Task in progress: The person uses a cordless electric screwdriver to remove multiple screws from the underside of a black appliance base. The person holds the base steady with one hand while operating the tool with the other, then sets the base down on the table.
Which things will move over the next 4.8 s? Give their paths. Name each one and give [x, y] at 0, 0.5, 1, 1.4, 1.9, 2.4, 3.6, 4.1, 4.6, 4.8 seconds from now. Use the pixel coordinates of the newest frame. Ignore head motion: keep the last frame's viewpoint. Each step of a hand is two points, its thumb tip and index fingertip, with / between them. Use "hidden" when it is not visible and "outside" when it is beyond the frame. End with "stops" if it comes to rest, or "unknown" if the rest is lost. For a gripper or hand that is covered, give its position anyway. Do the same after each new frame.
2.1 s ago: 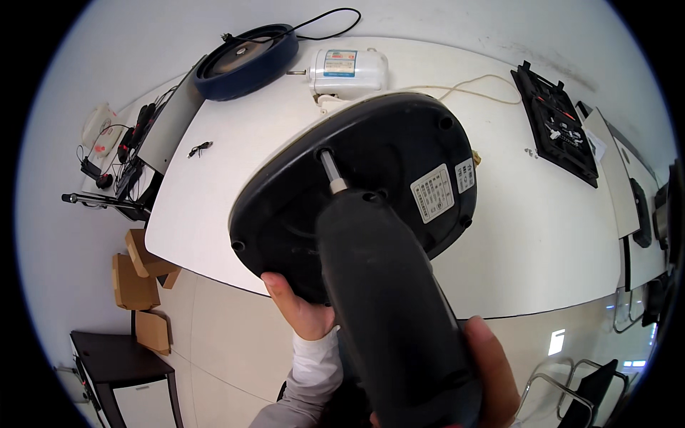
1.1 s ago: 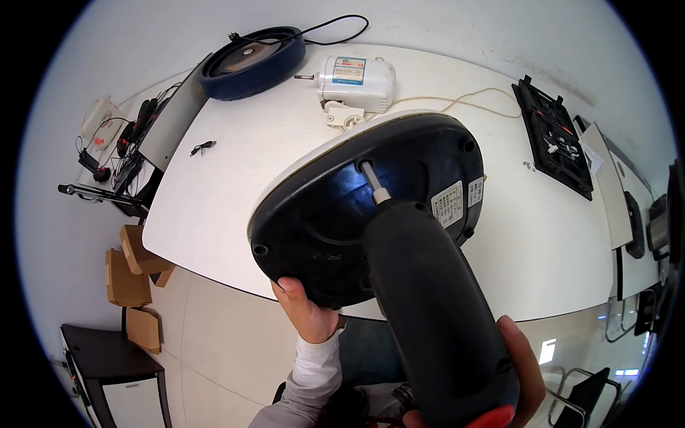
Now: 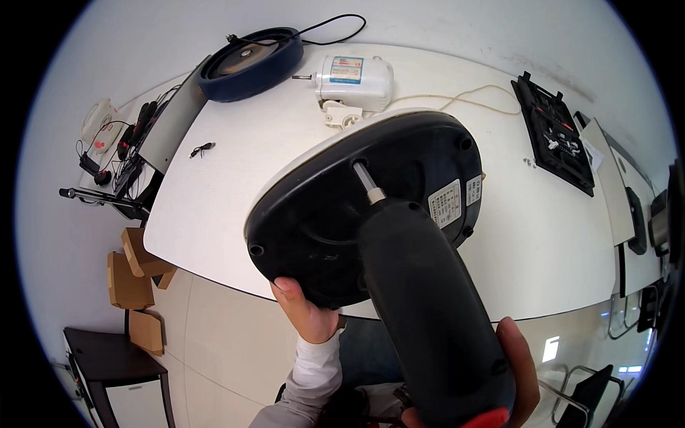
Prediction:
fan with black-bottomed base: [359, 205] [358, 205] [356, 202] [359, 197] [360, 199] [359, 198] [377, 213] [379, 215] [374, 215] [379, 213]
black and red cordless screwdriver: [433, 310] [434, 310] [423, 317] [419, 312] [413, 314] [412, 316] [508, 292] [507, 287] [501, 286] [512, 287]
left hand: [272, 285]/[282, 239] [272, 284]/[283, 237] [273, 285]/[280, 238] [273, 288]/[285, 235] [275, 286]/[286, 240] [276, 287]/[286, 239] [301, 288]/[298, 236] stops
right hand: [398, 407]/[501, 312] [402, 407]/[498, 317] [373, 410]/[499, 332] [373, 417]/[488, 318] [388, 400]/[499, 317] [390, 394]/[481, 328] [490, 376]/[540, 289] [486, 365]/[538, 293] [495, 374]/[539, 292] [490, 366]/[542, 290]

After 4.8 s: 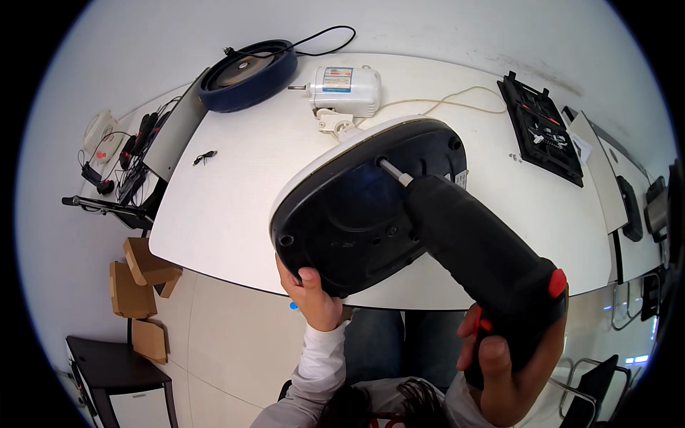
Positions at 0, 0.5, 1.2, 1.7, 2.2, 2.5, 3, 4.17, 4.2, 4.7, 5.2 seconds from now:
fan with black-bottomed base: [368, 207] [364, 207] [364, 206] [362, 207] [365, 206] [366, 205] [362, 207] [363, 205] [363, 205] [364, 206] [346, 200]
black and red cordless screwdriver: [486, 258] [480, 258] [475, 264] [473, 266] [473, 267] [479, 267] [473, 267] [474, 269] [475, 269] [501, 315] [465, 315]
right hand: [472, 331]/[518, 261] [473, 334]/[516, 263] [468, 343]/[516, 268] [469, 346]/[515, 269] [468, 345]/[515, 270] [469, 347]/[518, 271] [468, 346]/[515, 271] [468, 352]/[517, 270] [468, 352]/[518, 271] [483, 376]/[486, 376] [461, 376]/[500, 310]

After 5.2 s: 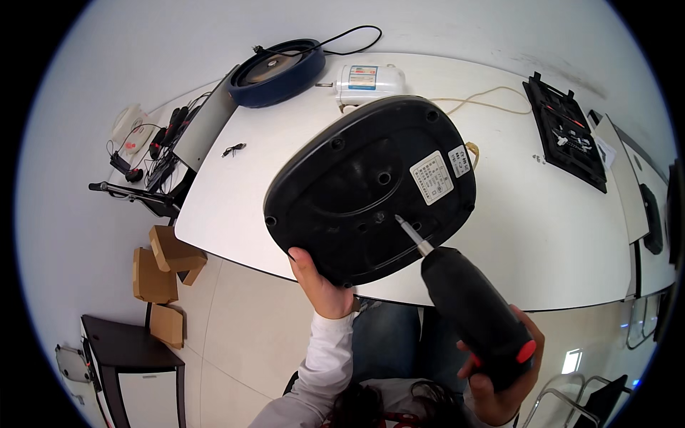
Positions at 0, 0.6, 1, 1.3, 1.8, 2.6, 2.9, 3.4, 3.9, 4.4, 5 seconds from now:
fan with black-bottomed base: [371, 193] [379, 196] [382, 199] [377, 198] [367, 187] [380, 195] [383, 197] [385, 203] [357, 170] [363, 168] [363, 170]
black and red cordless screwdriver: [477, 312] [444, 271] [441, 276] [464, 299] [452, 291] [462, 279] [474, 273] [488, 272] [540, 310] [506, 309] [472, 303]
left hand: [288, 251]/[300, 216] [299, 253]/[307, 219] [307, 257]/[311, 222] [301, 256]/[308, 222] [283, 251]/[299, 218] [296, 255]/[306, 220] [303, 257]/[308, 221] [311, 260]/[312, 224] [268, 221]/[286, 191] [268, 219]/[287, 190] [271, 224]/[288, 194]
right hand: [467, 375]/[513, 311] [408, 360]/[493, 274] [403, 363]/[493, 287] [421, 385]/[505, 302] [417, 372]/[486, 294] [424, 351]/[499, 273] [447, 340]/[519, 265] [469, 335]/[524, 270] [506, 357]/[523, 339] [491, 371]/[535, 312] [448, 375]/[513, 302]

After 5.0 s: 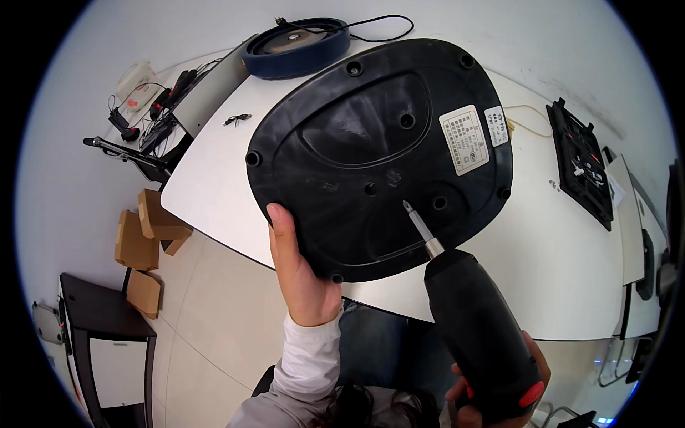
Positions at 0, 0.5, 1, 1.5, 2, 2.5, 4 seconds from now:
fan with black-bottomed base: [381, 162] [390, 165] [405, 182] [402, 189] stops
black and red cordless screwdriver: [481, 330] [465, 326] [467, 332] [469, 334] [466, 335] [470, 335] [463, 339]
left hand: [265, 208]/[289, 176] [280, 214]/[303, 180] [302, 239]/[313, 198] [299, 247]/[310, 205] [300, 245]/[313, 204] [299, 247]/[311, 206] [296, 247]/[309, 207]
right hand: [445, 404]/[521, 333] [425, 406]/[504, 327] [429, 405]/[513, 338] [439, 401]/[512, 333] [436, 402]/[510, 336] [441, 400]/[513, 336] [432, 406]/[509, 339]

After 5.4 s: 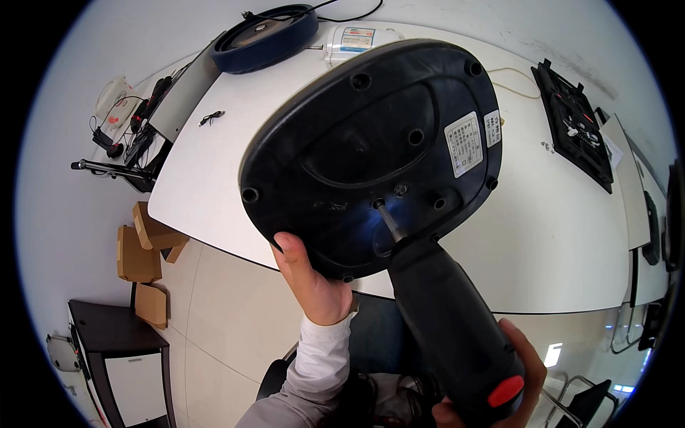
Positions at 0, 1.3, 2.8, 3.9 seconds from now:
fan with black-bottomed base: hidden [347, 139] [349, 141] [376, 158]
black and red cordless screwdriver: [454, 327] [517, 325] [484, 319] [505, 304]
right hand: [423, 404]/[507, 326] [506, 383]/[532, 347] [446, 409]/[524, 322] [471, 374]/[534, 304]

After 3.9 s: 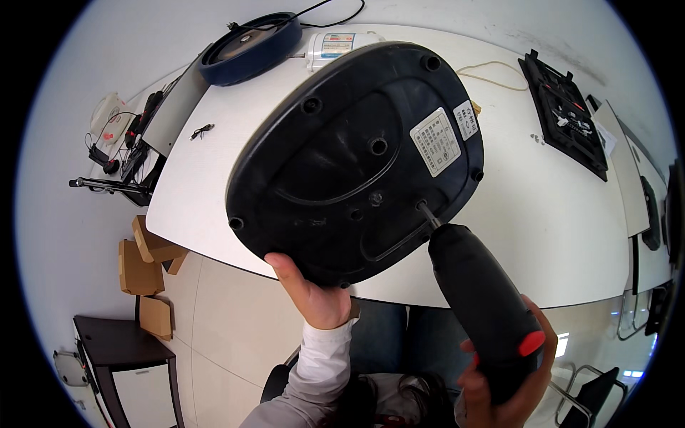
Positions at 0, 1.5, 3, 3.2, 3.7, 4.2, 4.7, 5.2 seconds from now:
fan with black-bottomed base: [356, 166] [325, 151] [304, 156] [299, 155] [303, 115] [336, 135] [364, 139] [374, 156]
black and red cordless screwdriver: [487, 304] [479, 332] [454, 321] [435, 317] [468, 357] [453, 363] [456, 360] [443, 353]
left hand: [261, 262]/[273, 217] [232, 247]/[247, 205] [224, 244]/[243, 207] [221, 247]/[239, 207] [222, 205]/[249, 159] [252, 229]/[276, 177] [283, 239]/[294, 184] [302, 255]/[306, 201]
right hand: [454, 374]/[519, 302] [457, 399]/[505, 339] [454, 330]/[490, 300] [403, 402]/[484, 318] [441, 411]/[490, 338] outside/[492, 354] [438, 417]/[497, 348] [424, 408]/[477, 346]

